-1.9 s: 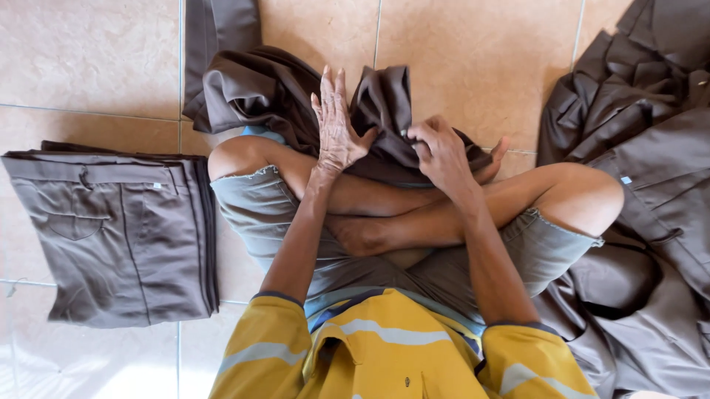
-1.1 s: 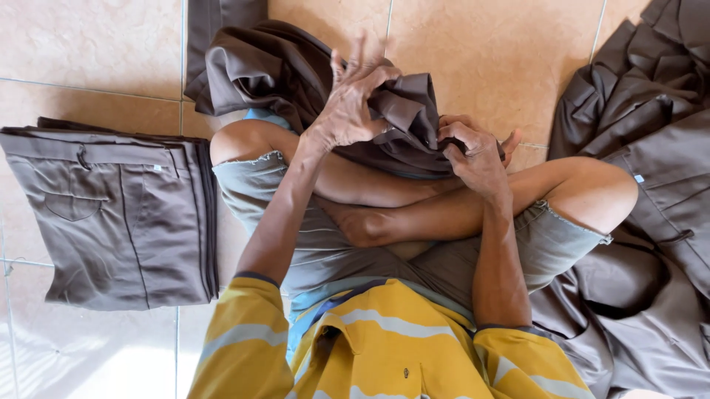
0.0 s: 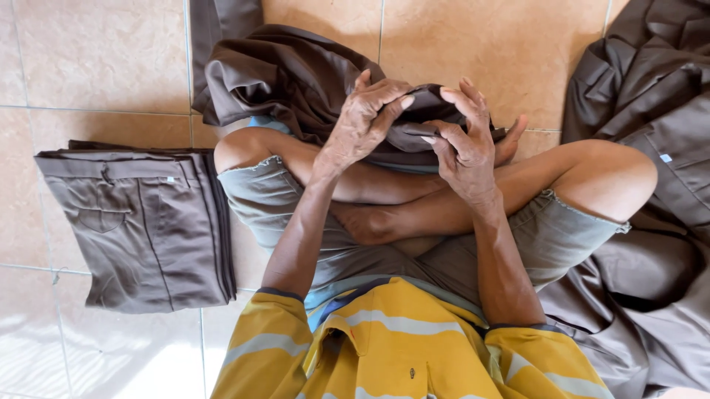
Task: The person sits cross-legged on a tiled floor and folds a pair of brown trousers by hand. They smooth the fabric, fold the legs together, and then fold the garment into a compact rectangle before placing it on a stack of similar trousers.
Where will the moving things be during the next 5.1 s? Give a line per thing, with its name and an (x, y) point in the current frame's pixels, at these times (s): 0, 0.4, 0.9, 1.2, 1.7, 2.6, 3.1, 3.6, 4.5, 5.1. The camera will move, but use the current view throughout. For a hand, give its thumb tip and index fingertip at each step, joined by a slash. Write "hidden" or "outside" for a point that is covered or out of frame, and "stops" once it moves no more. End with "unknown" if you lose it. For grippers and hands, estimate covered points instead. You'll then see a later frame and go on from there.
brown trousers: (316, 89) (302, 84) (310, 83) (358, 64) (369, 38) (375, 31) (370, 56) (370, 59) (373, 33) (323, 51)
left hand: (409, 103)/(421, 94) (418, 126)/(418, 108) (518, 92)/(531, 85) outside outside (191, 76)/(192, 80) (188, 88)/(187, 103) (187, 92)/(192, 100) (434, 60)/(427, 39) (160, 15)/outside
right hand: (430, 130)/(424, 121) (439, 118)/(449, 116) (318, 133)/(316, 93) (415, 100)/(409, 88) (351, 118)/(342, 89) (490, 65)/(500, 63) (467, 98)/(454, 93) (456, 99)/(453, 91) (472, 54)/(462, 51) (520, 45)/(505, 39)

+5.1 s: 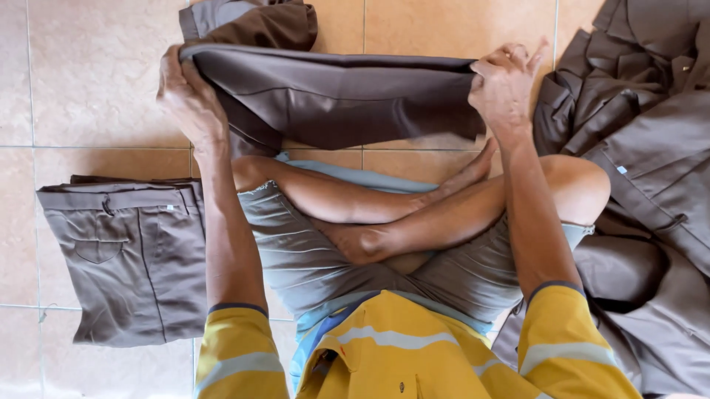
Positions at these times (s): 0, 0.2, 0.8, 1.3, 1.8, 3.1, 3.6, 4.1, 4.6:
brown trousers: (316, 89) (313, 97) (314, 74) (323, 86) (314, 78) (320, 96) stops
left hand: (177, 61)/(185, 48) (180, 71)/(191, 67) (197, 138)/(197, 126) (313, 131)/(300, 101) (315, 124)/(289, 98) (333, 144)/(331, 144) (329, 147)/(334, 147) (331, 148)/(333, 149) (352, 162)/(354, 138)
right hand: (485, 82)/(471, 77) (486, 81)/(469, 77) (467, 132)/(459, 116) (443, 123)/(445, 120) (473, 82)/(478, 86) (477, 92)/(480, 98) (474, 92)/(481, 98) (469, 99)/(481, 102) (471, 89)/(482, 91)

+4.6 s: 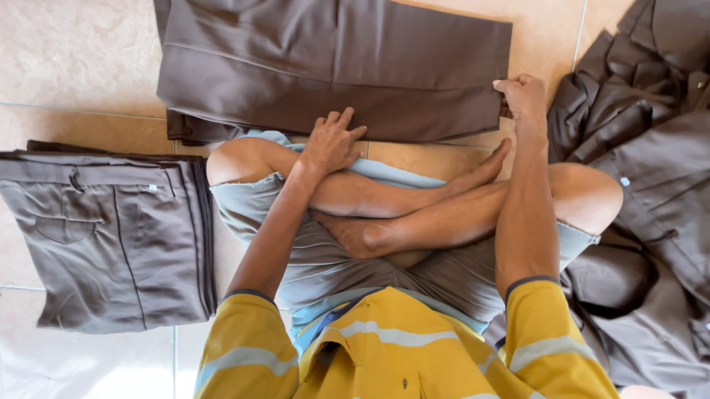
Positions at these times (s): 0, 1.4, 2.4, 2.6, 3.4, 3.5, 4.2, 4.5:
brown trousers: (331, 69) (362, 64) (343, 55) (357, 56) (341, 52) (349, 55) (340, 56) (333, 58)
left hand: (360, 152)/(365, 126) (409, 137)/(410, 136) (415, 144)/(412, 139) (398, 116)/(391, 114) (355, 103)/(349, 101) (366, 107)/(357, 103) (353, 99)/(347, 95) (338, 96)/(330, 95)
right hand: (493, 84)/(506, 88) (480, 93)/(504, 84) (497, 80)/(507, 80) (514, 84)/(537, 86) (502, 82)/(511, 85) (516, 82)/(522, 83) (504, 75)/(511, 85) (491, 80)/(500, 85)

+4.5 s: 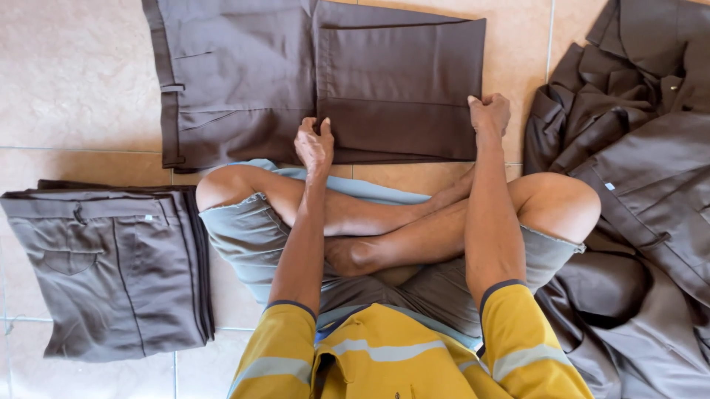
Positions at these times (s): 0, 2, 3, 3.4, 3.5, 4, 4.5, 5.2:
brown trousers: (319, 86) (334, 75) (382, 68) (385, 74) (387, 75) (380, 81) (374, 72) (341, 53)
left hand: (326, 121)/(319, 121) (373, 146)/(372, 143) (347, 115)/(329, 89) (343, 116)/(329, 87) (332, 113)/(324, 80) (311, 104)/(292, 100) (300, 49)/(305, 49) (390, 118)/(390, 81)
right hand: (474, 96)/(484, 101) (415, 100)/(423, 102) (420, 91)/(437, 61) (420, 95)/(439, 67) (409, 109)/(434, 86) (402, 119)/(432, 99) (401, 115)/(435, 97) (412, 124)/(427, 104)

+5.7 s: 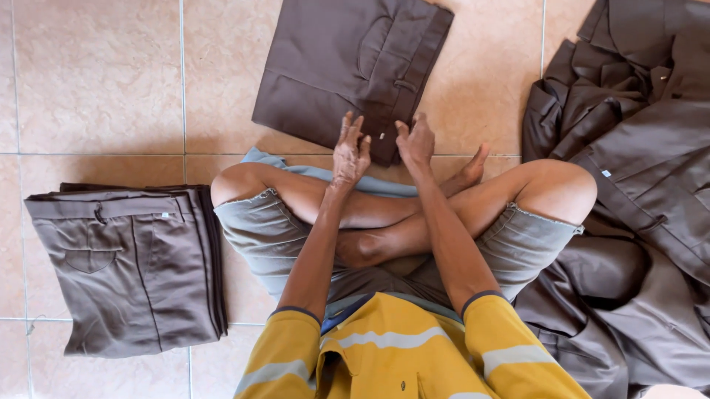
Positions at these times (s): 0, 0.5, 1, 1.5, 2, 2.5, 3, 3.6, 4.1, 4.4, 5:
brown trousers: (353, 67) (353, 74) (370, 71) (371, 85) (366, 79) (368, 82) (355, 84) (357, 86) (363, 89) (363, 92) (369, 90)
left hand: (364, 138)/(361, 116) (360, 139)/(361, 127) (301, 122)/(286, 117) (325, 124)/(309, 122) (301, 77)/(280, 60) (368, 118)/(333, 99) (324, 108)/(289, 89) (328, 113)/(288, 93) (331, 112)/(291, 94) (331, 112)/(291, 95) (305, 110)/(286, 108)
right hand: (398, 124)/(414, 121) (412, 125)/(422, 128) (441, 117)/(456, 112) (398, 117)/(425, 97) (396, 111)/(426, 92) (404, 123)/(424, 104) (422, 115)/(435, 116) (402, 113)/(420, 94) (393, 112)/(414, 88) (415, 119)/(444, 109) (410, 117)/(439, 107)

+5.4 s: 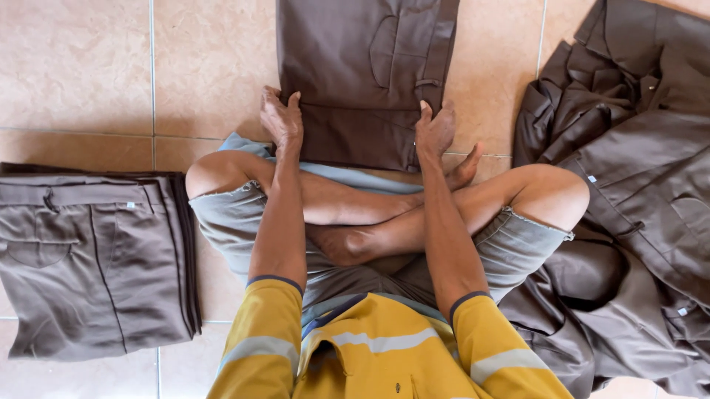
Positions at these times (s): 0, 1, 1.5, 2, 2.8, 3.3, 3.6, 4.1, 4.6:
left hand: (296, 92)/(276, 93) (317, 94)/(281, 81) (311, 87)/(270, 88) (310, 89)/(269, 87) (304, 87)/(273, 92) (357, 112)/(333, 80) (359, 113)/(334, 81) (305, 92)/(275, 78) (302, 92)/(275, 85)
right hand: (424, 102)/(446, 101) (414, 99)/(450, 101) (404, 99)/(446, 101) (410, 100)/(444, 102) (431, 96)/(441, 109) (384, 116)/(414, 93) (370, 126)/(392, 93) (420, 103)/(447, 92) (424, 94)/(446, 94)

